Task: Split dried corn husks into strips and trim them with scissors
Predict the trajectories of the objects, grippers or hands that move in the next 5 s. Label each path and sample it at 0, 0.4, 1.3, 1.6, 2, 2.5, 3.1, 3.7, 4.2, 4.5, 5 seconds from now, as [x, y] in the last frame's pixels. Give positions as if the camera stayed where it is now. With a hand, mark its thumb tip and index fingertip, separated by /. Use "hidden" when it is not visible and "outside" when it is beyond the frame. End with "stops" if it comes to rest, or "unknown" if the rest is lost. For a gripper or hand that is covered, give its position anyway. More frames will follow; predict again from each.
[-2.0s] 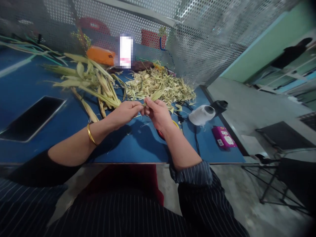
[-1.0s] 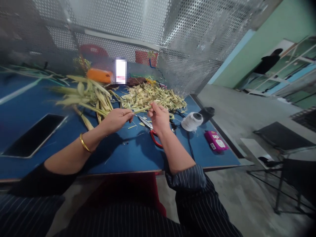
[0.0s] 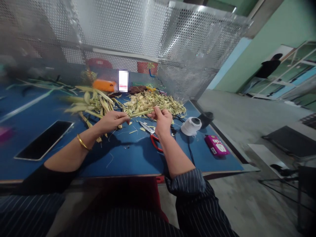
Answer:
bunch of pale green corn husk strips: [140, 114] [136, 116] [144, 112] [143, 114] [125, 127] [128, 128] [128, 130] [133, 139] [132, 139] [130, 137] [127, 132]
white thread spool: [191, 126] [191, 126] [191, 126] [191, 126] [191, 126] [191, 126] [191, 126] [175, 123] [176, 122] [188, 123] [192, 128]
left hand: [130, 119]/[128, 125] [127, 115]/[130, 124] [144, 115]/[141, 122] [144, 118]/[139, 124] [139, 111]/[139, 113] [137, 112]/[138, 112] [139, 115]/[141, 117] [147, 128]/[147, 130] [144, 124]/[143, 124] [141, 122]/[141, 121] [137, 117]/[137, 116]
right hand: [155, 105]/[156, 111] [154, 106]/[154, 113] [146, 111]/[149, 116] [145, 113]/[148, 117] [157, 108]/[155, 109] [169, 129]/[167, 128] [174, 125]/[173, 125] [140, 143]/[139, 144] [174, 117]/[187, 114] [189, 125]/[189, 115] [193, 121]/[193, 114]

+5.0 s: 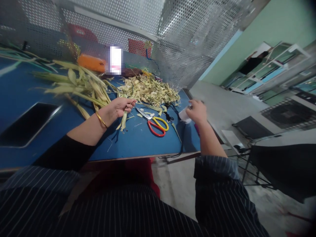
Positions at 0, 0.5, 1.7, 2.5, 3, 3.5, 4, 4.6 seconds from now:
bunch of pale green corn husk strips: [124, 118] [123, 117] [118, 114] [119, 114] [122, 118] [114, 120] [146, 103] [146, 109]
red and yellow handled scissors: [155, 123] [154, 125] [163, 126] [157, 127] stops
left hand: [135, 102]/[135, 101] [134, 101]/[135, 101] [133, 97]/[133, 98] [135, 95]/[136, 99] [137, 99]/[138, 100] [136, 101]/[137, 104] [141, 103]/[141, 107] [140, 109]/[142, 112]
right hand: [187, 108]/[187, 102] [161, 133]/[159, 120] [160, 126]/[163, 122] [136, 104]/[135, 107] [144, 97]/[144, 101] [147, 97]/[147, 101] [145, 100]/[148, 103] [143, 103]/[146, 106]

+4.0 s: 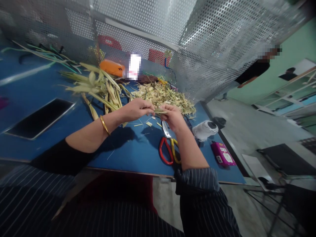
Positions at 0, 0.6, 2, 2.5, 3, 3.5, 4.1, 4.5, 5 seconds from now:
bunch of pale green corn husk strips: [158, 112] [157, 119] [149, 109] [159, 111] [155, 120] [150, 109] [150, 110] [158, 115] [152, 114]
left hand: [152, 112]/[152, 116] [150, 118]/[151, 121] [148, 106]/[147, 108] [151, 111]/[152, 115] [149, 116]/[150, 119] [148, 107]/[148, 109] [149, 107]/[149, 110] [151, 113]/[151, 116] [148, 114]/[148, 117]
right hand: [158, 108]/[160, 112] [155, 112]/[158, 116] [150, 114]/[152, 120] [155, 109]/[156, 114] [155, 112]/[157, 117] [152, 113]/[153, 120] [152, 112]/[152, 119] [155, 111]/[155, 116] [154, 115]/[156, 121]

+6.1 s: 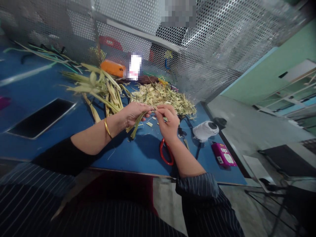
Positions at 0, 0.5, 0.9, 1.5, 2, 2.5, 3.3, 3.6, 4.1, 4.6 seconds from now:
bunch of pale green corn husk strips: [138, 122] [139, 124] [142, 120] [141, 121] [136, 130] [140, 125] [138, 130] [140, 137] [139, 143] [140, 143]
left hand: [155, 109]/[153, 112] [156, 111]/[154, 114] [154, 107]/[155, 108] [153, 106]/[153, 108] [153, 112]/[157, 111] [154, 107]/[154, 109] [150, 113]/[149, 116] [149, 114]/[148, 118] [146, 110]/[146, 111] [142, 103]/[143, 98]
right hand: [157, 112]/[155, 115] [163, 108]/[160, 114] [155, 111]/[154, 111] [157, 111]/[157, 116] [158, 111]/[158, 115] [154, 114]/[156, 118] [153, 115]/[153, 119] [150, 119]/[152, 123] [148, 124]/[148, 128] [148, 126]/[148, 129]

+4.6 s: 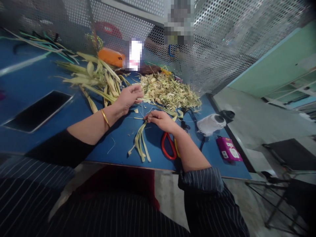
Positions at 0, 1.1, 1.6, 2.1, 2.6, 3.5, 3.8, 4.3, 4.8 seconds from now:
bunch of pale green corn husk strips: [141, 138] [140, 138] [140, 137] [141, 139] [142, 134] [138, 131] [139, 130] [140, 130] [141, 129]
left hand: [143, 95]/[144, 89] [147, 113]/[146, 113] [152, 117]/[149, 119] [152, 122]/[149, 123] [154, 116]/[151, 117] [153, 114]/[151, 114] [152, 113]/[151, 112] [155, 114]/[154, 113] [154, 113]/[153, 110]
right hand: [149, 119]/[149, 123] [149, 118]/[149, 122] [151, 115]/[153, 118] [151, 111]/[153, 115] [151, 117]/[147, 114] [155, 111]/[156, 115] [157, 116]/[160, 121] [154, 111]/[155, 109] [155, 110]/[157, 110]

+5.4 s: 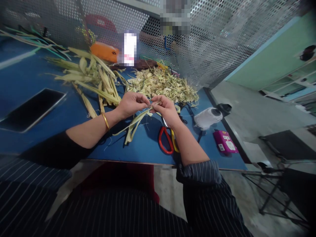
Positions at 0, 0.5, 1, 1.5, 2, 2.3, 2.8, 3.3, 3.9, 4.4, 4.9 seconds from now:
bunch of pale green corn husk strips: [135, 122] [132, 124] [129, 128] [132, 124] [133, 116] [130, 123] [129, 124] [136, 119] [141, 129] [141, 133] [134, 133]
left hand: [149, 106]/[150, 105] [148, 105]/[149, 106] [148, 104]/[148, 106] [149, 104]/[147, 106] [144, 101]/[142, 103] [142, 99]/[140, 102] [140, 99]/[139, 101] [146, 100]/[144, 103] [151, 108]/[147, 110] [151, 114]/[148, 116] [151, 116]/[148, 119]
right hand: [152, 105]/[153, 101] [151, 107]/[151, 104] [149, 106]/[149, 107] [150, 105]/[150, 107] [158, 101]/[159, 104] [156, 101]/[155, 104] [153, 104]/[156, 112] [156, 98]/[157, 110] [153, 101]/[155, 109] [157, 99]/[156, 106] [158, 99]/[158, 104]

